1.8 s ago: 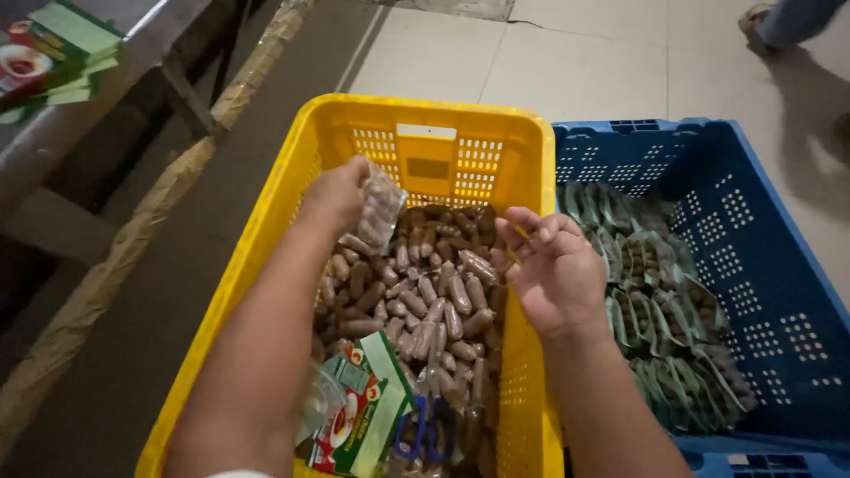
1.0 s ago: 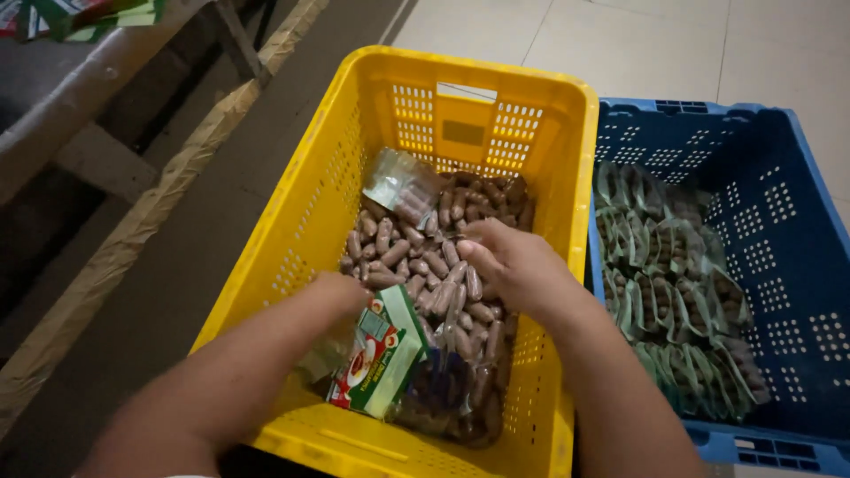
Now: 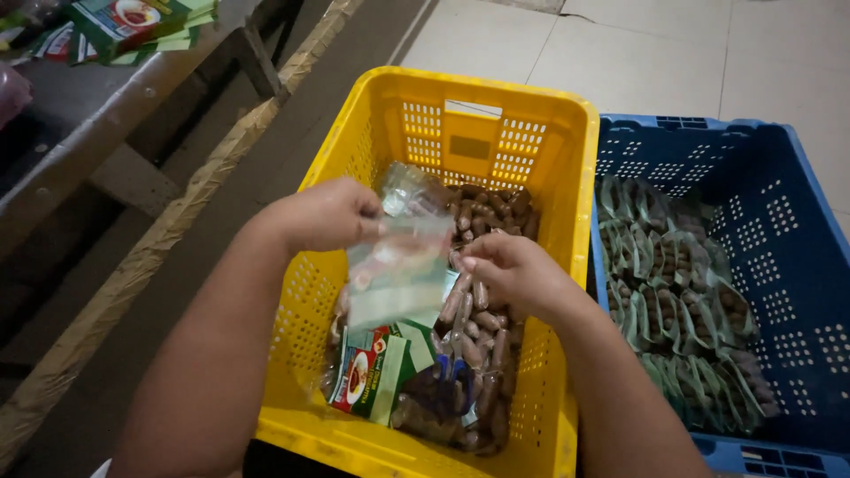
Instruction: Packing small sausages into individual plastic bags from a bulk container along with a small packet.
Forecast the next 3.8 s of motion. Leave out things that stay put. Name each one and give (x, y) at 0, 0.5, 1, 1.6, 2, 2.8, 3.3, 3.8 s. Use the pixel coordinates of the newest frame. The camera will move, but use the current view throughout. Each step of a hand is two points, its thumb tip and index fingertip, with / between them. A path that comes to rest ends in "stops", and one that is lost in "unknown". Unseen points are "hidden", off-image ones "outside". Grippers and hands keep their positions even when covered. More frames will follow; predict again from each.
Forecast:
green printed plastic pouch: (398, 272) (477, 256) (460, 278) (475, 229) (552, 200) (546, 225) (502, 247) (503, 254)
left hand: (377, 231)/(367, 237) (438, 264)/(448, 265) (421, 297)/(432, 296) (423, 252)/(422, 235) (517, 189)/(529, 184) (491, 244)/(488, 244) (497, 237)/(496, 218) (484, 254)/(491, 234)
right hand: (463, 264)/(460, 261) (519, 203)/(471, 225) (473, 274)/(459, 266) (473, 238)/(480, 246) (594, 189)/(588, 206) (582, 208)/(558, 177) (517, 209)/(506, 189) (500, 209)/(487, 197)

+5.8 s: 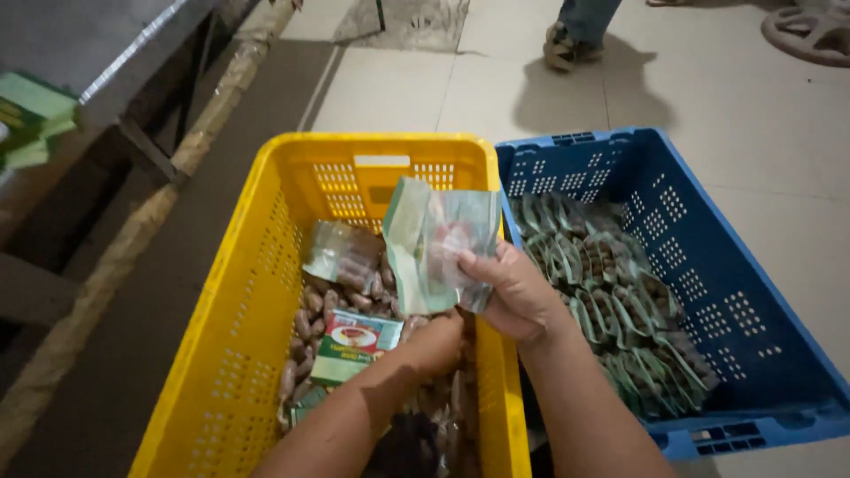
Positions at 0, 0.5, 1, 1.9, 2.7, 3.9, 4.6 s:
green printed plastic pouch: (441, 247) (432, 253) (444, 270) (454, 246) (417, 296) (428, 293) (421, 294)
small sausage: hidden (323, 231) (418, 253) hidden hidden hidden hidden
left hand: (433, 344)/(443, 343) (342, 237)/(320, 222) (426, 268)/(416, 270) (434, 326)/(432, 307) (414, 314)/(405, 299) (412, 292)/(408, 287) (398, 300)/(397, 298)
right hand: (455, 248)/(452, 230) (474, 225)/(442, 230) (452, 240)/(438, 244) (498, 221)/(463, 225) (426, 270)/(413, 268) (444, 259)/(414, 265) (433, 268)/(409, 271)

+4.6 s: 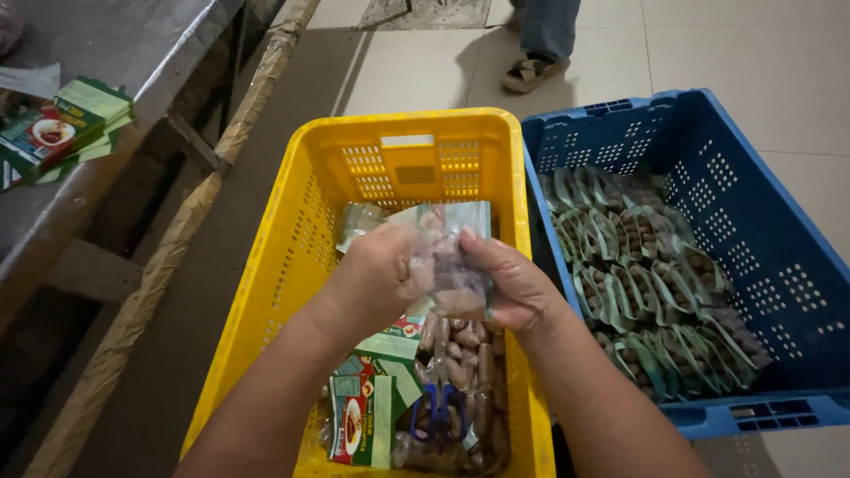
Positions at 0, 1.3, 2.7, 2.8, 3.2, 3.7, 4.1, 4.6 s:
green printed plastic pouch: (449, 258) (448, 249) (451, 250) (453, 252) (491, 217) (487, 207) (471, 225) (451, 253)
small sausage: hidden hidden hidden hidden hidden hidden (381, 209) (425, 234)
left hand: (427, 262)/(426, 260) (426, 273)/(433, 250) (437, 257)/(428, 251) (455, 255)/(447, 253) (425, 211)/(404, 198) (452, 298)/(450, 282) (380, 239)/(376, 215) (426, 253)/(417, 248)
right hand: (461, 232)/(438, 237) (460, 234)/(446, 240) (460, 235)/(452, 235) (461, 236)/(454, 237) (496, 193)/(487, 193) (554, 167)/(482, 181) (543, 169)/(468, 188) (456, 231)/(454, 230)

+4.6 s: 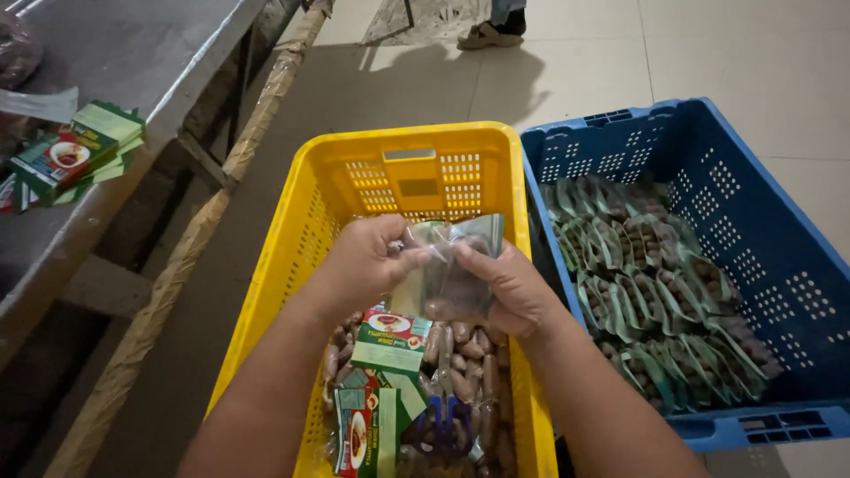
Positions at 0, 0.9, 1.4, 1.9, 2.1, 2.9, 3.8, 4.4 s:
green printed plastic pouch: (449, 266) (497, 234) (486, 232) (481, 219) (480, 223) (455, 267) (478, 262) (457, 265)
left hand: (424, 266)/(415, 261) (490, 208)/(488, 215) (437, 193)/(427, 196) (457, 282)/(448, 275) (460, 262)/(451, 250) (443, 261)/(429, 241) (446, 249)/(430, 253) (149, 437)/(153, 409)
right hand: (453, 243)/(451, 242) (514, 202)/(492, 214) (522, 207)/(493, 204) (552, 188)/(498, 191) (553, 185)/(483, 192) (463, 245)/(449, 235) (471, 230)/(458, 237) (490, 219)/(466, 229)

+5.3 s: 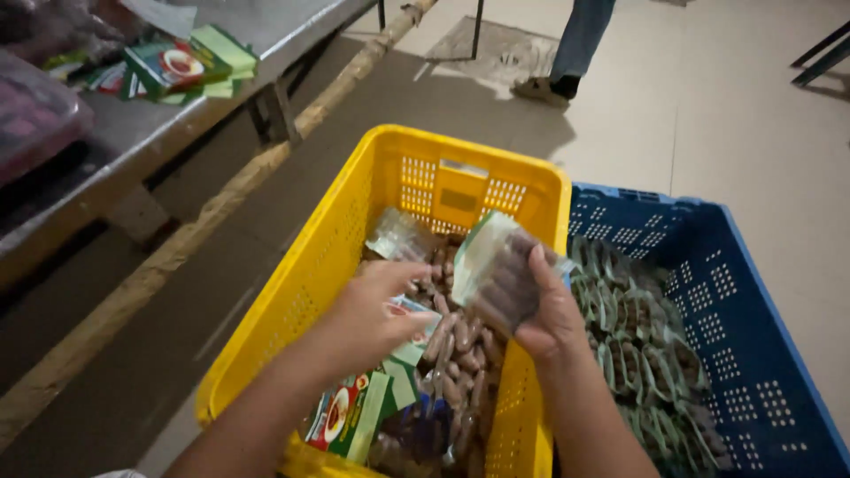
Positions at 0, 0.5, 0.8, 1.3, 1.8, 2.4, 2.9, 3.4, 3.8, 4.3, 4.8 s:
green printed plastic pouch: (502, 274) (530, 262) (537, 255) (579, 203) (452, 229) (412, 231) stops
green printed plastic pouch: (410, 329) (410, 329) (410, 329) (410, 329) (410, 329) (397, 316) (465, 207) (515, 241) (497, 238) (505, 278) (492, 278)
left hand: (435, 326)/(428, 279) (495, 327)/(484, 298) (457, 267)/(452, 289) (508, 213)/(498, 208) (431, 224)/(420, 216) (391, 312)/(375, 289) (456, 219)/(442, 204) (454, 233)/(438, 197) (505, 273)/(498, 258) (506, 278)/(496, 262) (442, 286)/(437, 278)
right hand: (541, 239)/(516, 248) (519, 249)/(507, 249) (542, 241)/(516, 244) (593, 234)/(557, 235) (569, 240)/(559, 234) (531, 243)/(524, 234) (491, 254)/(467, 262) (533, 233)/(527, 243) (506, 242)/(500, 251) (511, 253)/(509, 273) (527, 268)/(512, 240)

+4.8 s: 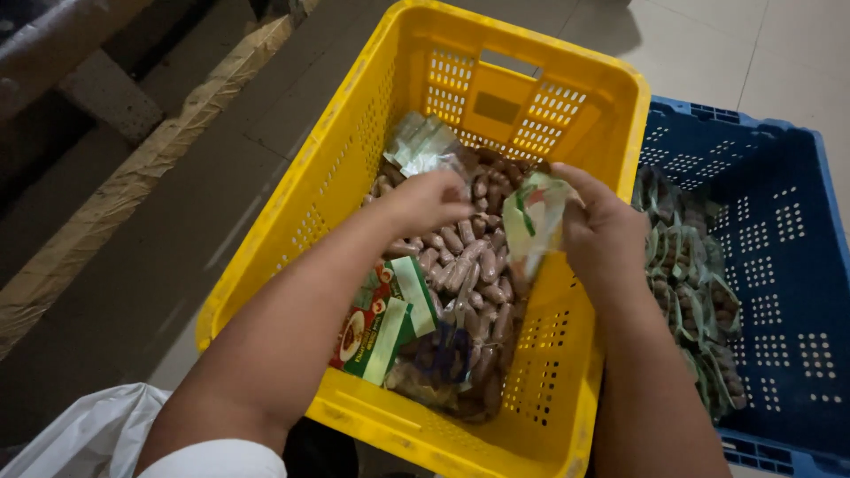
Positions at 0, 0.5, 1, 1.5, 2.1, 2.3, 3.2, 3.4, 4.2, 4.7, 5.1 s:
green printed plastic pouch: (535, 222) (533, 238) (525, 245) (540, 177) (576, 172) (596, 152) (595, 157) (572, 171) (629, 163) (606, 167) (607, 168)
small sausage: hidden hidden hidden hidden hidden hidden (456, 121) (507, 159) hidden hidden hidden
left hand: (464, 221)/(458, 210) (427, 228)/(417, 217) (518, 239)/(514, 231) (518, 214)/(502, 210) (464, 158)/(440, 143) (470, 214)/(470, 218) (472, 147)/(453, 118) (498, 181)/(491, 157) (502, 155)/(488, 133) (498, 258)/(490, 252) (491, 137)/(486, 111)
right hand: (575, 208)/(560, 171) (555, 205)/(547, 179) (542, 200)/(532, 181) (616, 170)/(602, 155) (566, 173)/(564, 170) (590, 165)/(581, 170) (611, 147)/(570, 167) (591, 163)/(560, 175) (615, 160)/(588, 168) (629, 153)/(579, 152) (623, 155)/(575, 145)

